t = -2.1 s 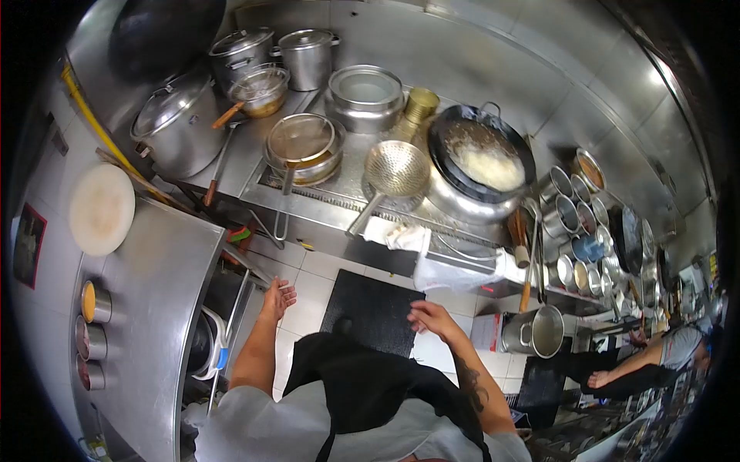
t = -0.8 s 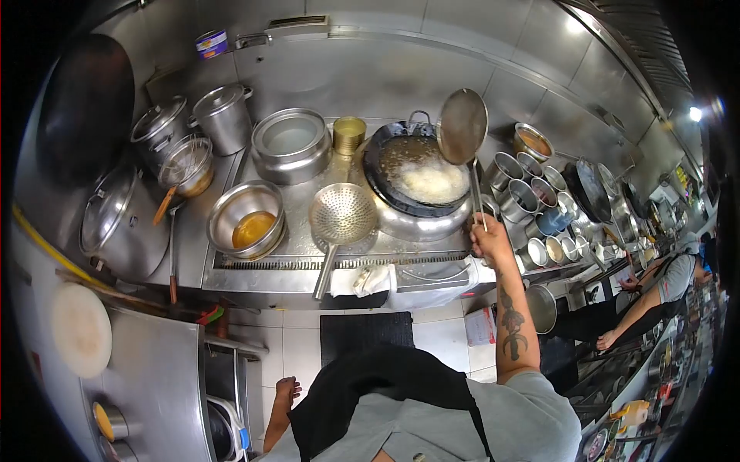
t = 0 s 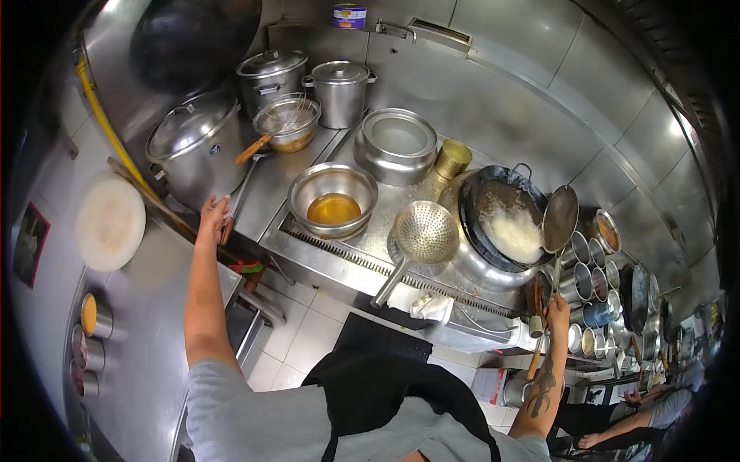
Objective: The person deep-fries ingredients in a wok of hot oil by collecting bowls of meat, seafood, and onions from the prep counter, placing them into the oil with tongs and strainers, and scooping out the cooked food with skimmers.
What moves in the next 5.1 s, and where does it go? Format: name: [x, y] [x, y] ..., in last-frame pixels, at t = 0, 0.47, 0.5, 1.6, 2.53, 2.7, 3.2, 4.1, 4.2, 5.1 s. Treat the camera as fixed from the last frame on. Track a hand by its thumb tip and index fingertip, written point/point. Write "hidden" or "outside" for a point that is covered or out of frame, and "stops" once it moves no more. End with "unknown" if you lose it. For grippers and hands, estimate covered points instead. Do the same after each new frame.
fine mesh skimmer with metal handle: [560, 221] [556, 220] [557, 221] [585, 226] [540, 258] [544, 262] [544, 248] [573, 262] [580, 265] [587, 243]
wire strainer with wooden handle: [283, 120] [282, 118] [283, 119] [321, 65] [618, 437] [640, 333] [607, 224] [595, 173] [570, 186] [513, 223]
left hand: [227, 197]/[217, 196] [243, 149]/[244, 154] [246, 147]/[248, 153] [302, 127]/[301, 127] [564, 420]/[559, 429] [580, 356]/[578, 369] [538, 225]/[535, 236] [541, 201]/[545, 197] [519, 192]/[521, 188] [448, 239]/[465, 227]
right hand: [552, 298]/[547, 302] [543, 304]/[539, 310] [543, 303]/[539, 309] [551, 307]/[549, 303] [509, 321]/[504, 319] [510, 316]/[505, 315] [517, 303]/[513, 299] [538, 319]/[534, 312] [546, 320]/[543, 313] [556, 302]/[551, 296]

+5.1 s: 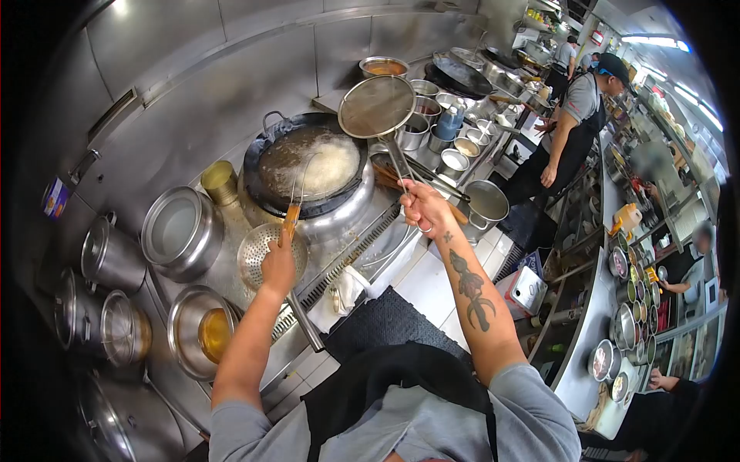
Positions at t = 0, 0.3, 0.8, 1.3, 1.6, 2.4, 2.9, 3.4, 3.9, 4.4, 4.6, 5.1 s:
fine mesh skimmer with metal handle: [377, 109] [358, 117] [344, 114] [363, 114] [366, 115] [356, 121] [331, 156] [338, 170] [351, 172] [332, 175] stops
wire strainer with wooden handle: [308, 171] [307, 175] [304, 180] [316, 171] [313, 171] [276, 143] [266, 131] [278, 146] [318, 152] [250, 166] [221, 178] [115, 337]
left hand: [284, 255]/[282, 231] [290, 267]/[287, 242] [295, 281]/[276, 258] [345, 310]/[331, 300] [310, 261]/[290, 241] [284, 223]/[280, 220] [278, 209]/[277, 211] [284, 220]/[281, 222] [311, 225]/[305, 216] [292, 231]/[292, 231] [262, 258]/[265, 251] [150, 365]/[151, 361]
right hand: [411, 184]/[402, 185] [394, 190]/[393, 201] [404, 194]/[406, 195] [421, 189]/[418, 189] [422, 192]/[418, 193] [415, 181]/[417, 183] [397, 188]/[397, 190] [420, 190]/[413, 184] [429, 189]/[419, 180] [427, 190]/[415, 180] [427, 194]/[413, 182] [423, 199]/[413, 186]

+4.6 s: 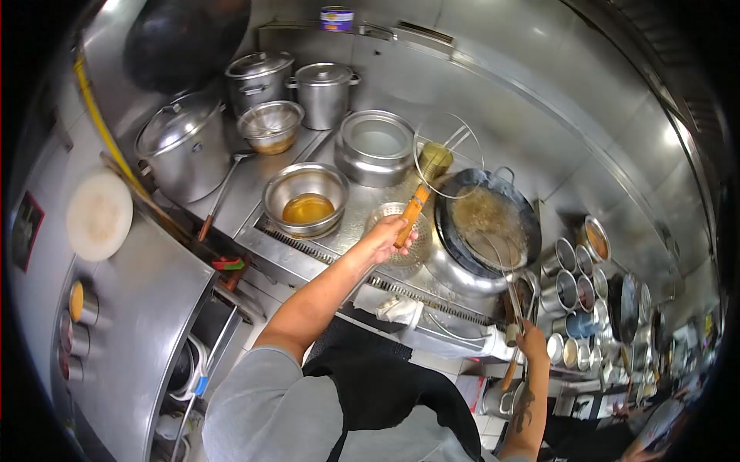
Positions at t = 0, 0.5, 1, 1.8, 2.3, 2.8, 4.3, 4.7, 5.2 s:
fine mesh skimmer with metal handle: [497, 252] [494, 249] [498, 248] [532, 226] [546, 238] [517, 245] [492, 220] [488, 230] [497, 233]
wire strainer with wooden handle: [446, 157] [270, 117] stops
perforated steel ladle: [397, 231] [397, 231] [397, 231] [397, 231] [397, 231] [397, 231] [397, 235] [399, 214] [470, 167]
left hand: [407, 220]/[412, 221] [265, 154]/[269, 154] [233, 162]/[239, 172] [318, 285]/[322, 291] [291, 369]/[290, 369] [298, 340]/[297, 343] [344, 289]/[351, 297] [359, 280]/[358, 277] [433, 213]/[429, 205]
right hand: [519, 336]/[523, 319] [513, 335]/[519, 321] [510, 330]/[519, 313] [546, 313]/[547, 306] [550, 308]/[545, 303] [528, 306]/[522, 304] [508, 299]/[508, 294] [513, 315]/[513, 307] [518, 325]/[518, 318]

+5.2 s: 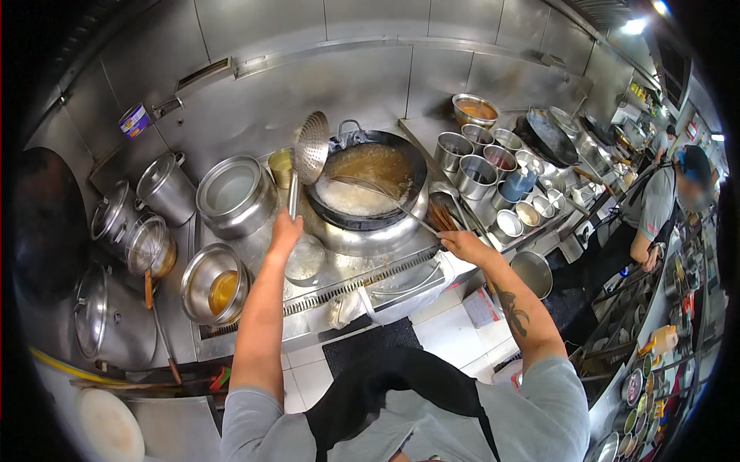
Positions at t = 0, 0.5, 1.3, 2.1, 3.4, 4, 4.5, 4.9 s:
fine mesh skimmer with metal handle: [363, 186] [408, 149] [412, 133] [208, 270] [231, 285] hidden hidden hidden
perforated steel ladle: [310, 149] [343, 171] [360, 201] [358, 200] [358, 200] hidden hidden hidden
long metal tongs: hidden [468, 223] [468, 223] [468, 223] [536, 221] [606, 450] hidden outside
left hand: [299, 217]/[292, 213] [322, 230]/[316, 221] [329, 263]/[327, 241] [253, 345]/[266, 342] [343, 339]/[340, 340] [462, 381]/[463, 377] outside outside
right hand: [444, 242]/[441, 235] [458, 228]/[451, 226] [442, 204]/[435, 202] [260, 324]/[255, 321] [542, 266]/[550, 255] outside outside outside

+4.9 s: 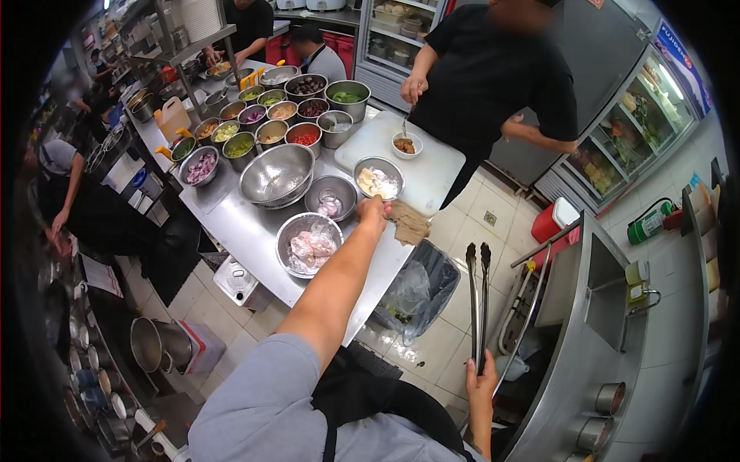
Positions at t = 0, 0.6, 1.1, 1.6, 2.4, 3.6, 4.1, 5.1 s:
long metal tongs: [478, 306] [459, 297] [413, 197] [217, 359] [207, 435] [166, 445] hidden hidden
small steel bowl of floured seafood: [378, 180] [383, 187] [351, 250] [230, 326] [217, 409] [200, 457] hidden hidden
left hand: [379, 194]/[380, 196] [382, 202]/[381, 196] [335, 272]/[335, 267] [229, 352]/[226, 344] [223, 428]/[222, 423] outside outside unknown
right hand: [470, 363]/[485, 352] [467, 350]/[480, 337] [450, 241]/[455, 223] [307, 369]/[299, 344] [276, 425]/[262, 404] [227, 416]/[212, 404] unknown

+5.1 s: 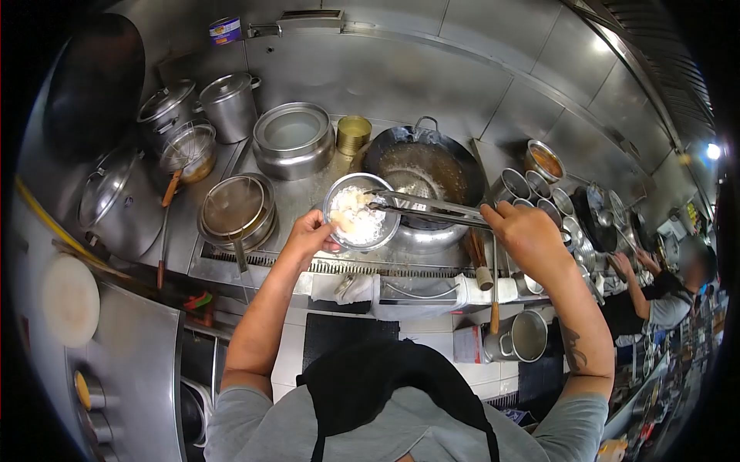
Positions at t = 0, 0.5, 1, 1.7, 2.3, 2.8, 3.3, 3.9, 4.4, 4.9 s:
long metal tongs: [428, 208] [465, 164] [449, 130] [384, 166] [438, 167] [414, 152] [409, 156] [454, 160] [406, 159] [406, 159]
small steel bowl of floured seafood: [361, 211] [358, 180] [333, 176] [341, 162] [334, 179] [335, 165] [343, 164] [339, 176] [346, 167] [353, 171]
floured seafood piece: [364, 201] [420, 147] [408, 146] [408, 146] hidden hidden hidden hidden hidden hidden
left hand: [335, 222]/[330, 227] [344, 195]/[343, 195] [315, 191]/[314, 197] [321, 179]/[320, 185] [320, 198]/[319, 201] [322, 185]/[321, 190] [331, 181]/[329, 187] [326, 192]/[325, 196] [328, 186]/[326, 191] [338, 187]/[336, 189]
right hand: [507, 233]/[493, 209] [513, 183]/[506, 173] [488, 152]/[485, 142] [447, 181]/[437, 162] [462, 186]/[466, 178] [468, 175]/[460, 153] [467, 173]/[459, 160] [487, 177]/[488, 176] [470, 177]/[460, 160] [474, 170]/[464, 162]

